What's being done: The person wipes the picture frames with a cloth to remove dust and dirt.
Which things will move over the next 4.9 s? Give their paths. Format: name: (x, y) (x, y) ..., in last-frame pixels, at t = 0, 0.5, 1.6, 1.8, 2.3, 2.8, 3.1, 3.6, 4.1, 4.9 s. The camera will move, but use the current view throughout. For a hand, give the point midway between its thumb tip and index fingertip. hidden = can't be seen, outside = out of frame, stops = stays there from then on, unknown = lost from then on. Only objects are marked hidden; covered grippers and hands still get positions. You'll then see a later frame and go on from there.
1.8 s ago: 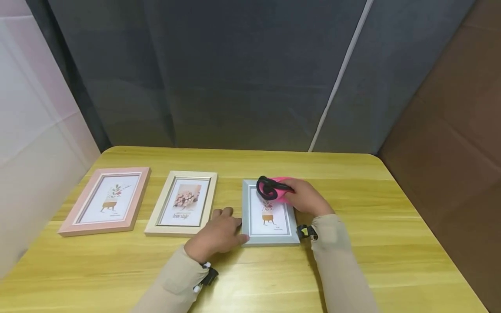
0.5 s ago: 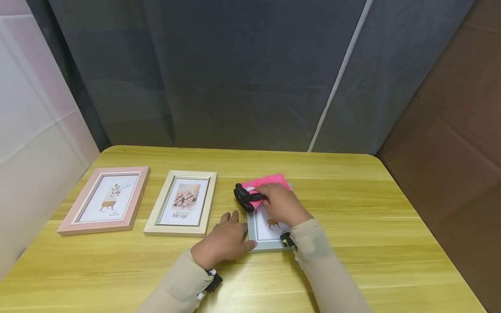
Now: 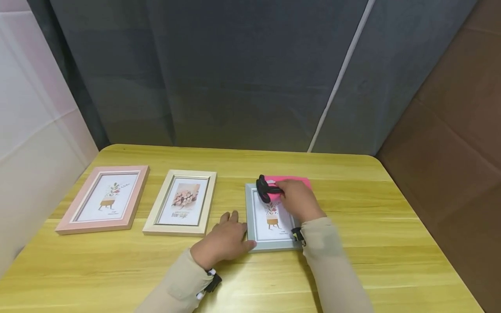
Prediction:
pink cloth with black trim: (280, 188) (265, 190) (279, 190) (285, 189) (259, 194) (284, 189) (270, 191) (263, 193) (263, 199) (264, 210)
right hand: (266, 190) (253, 192) (266, 192) (273, 189) (247, 196) (273, 189) (256, 194) (250, 195) (249, 203) (250, 216)

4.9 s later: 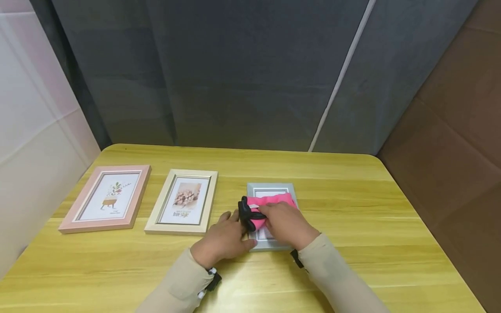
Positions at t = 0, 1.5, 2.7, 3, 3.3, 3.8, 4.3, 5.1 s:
pink cloth with black trim: (265, 210) (263, 197) (263, 205) (265, 220) (264, 208) (264, 206) (265, 217) (268, 197)
right hand: (251, 215) (250, 203) (249, 212) (257, 232) (250, 214) (250, 216) (253, 225) (258, 205)

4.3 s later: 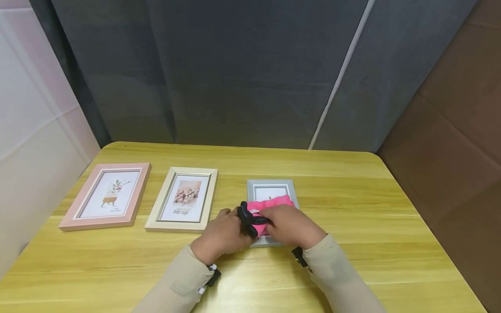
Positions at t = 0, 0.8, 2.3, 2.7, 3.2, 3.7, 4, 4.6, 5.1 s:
pink cloth with black trim: (265, 215) (268, 195) (296, 229) (270, 238) (297, 229) (272, 236) (300, 226) (272, 236) (301, 227)
left hand: (240, 230) (242, 228) (241, 216) stops
right hand: (253, 223) (258, 203) (279, 238) (257, 242) (279, 238) (261, 241) (286, 235) (259, 241) (284, 235)

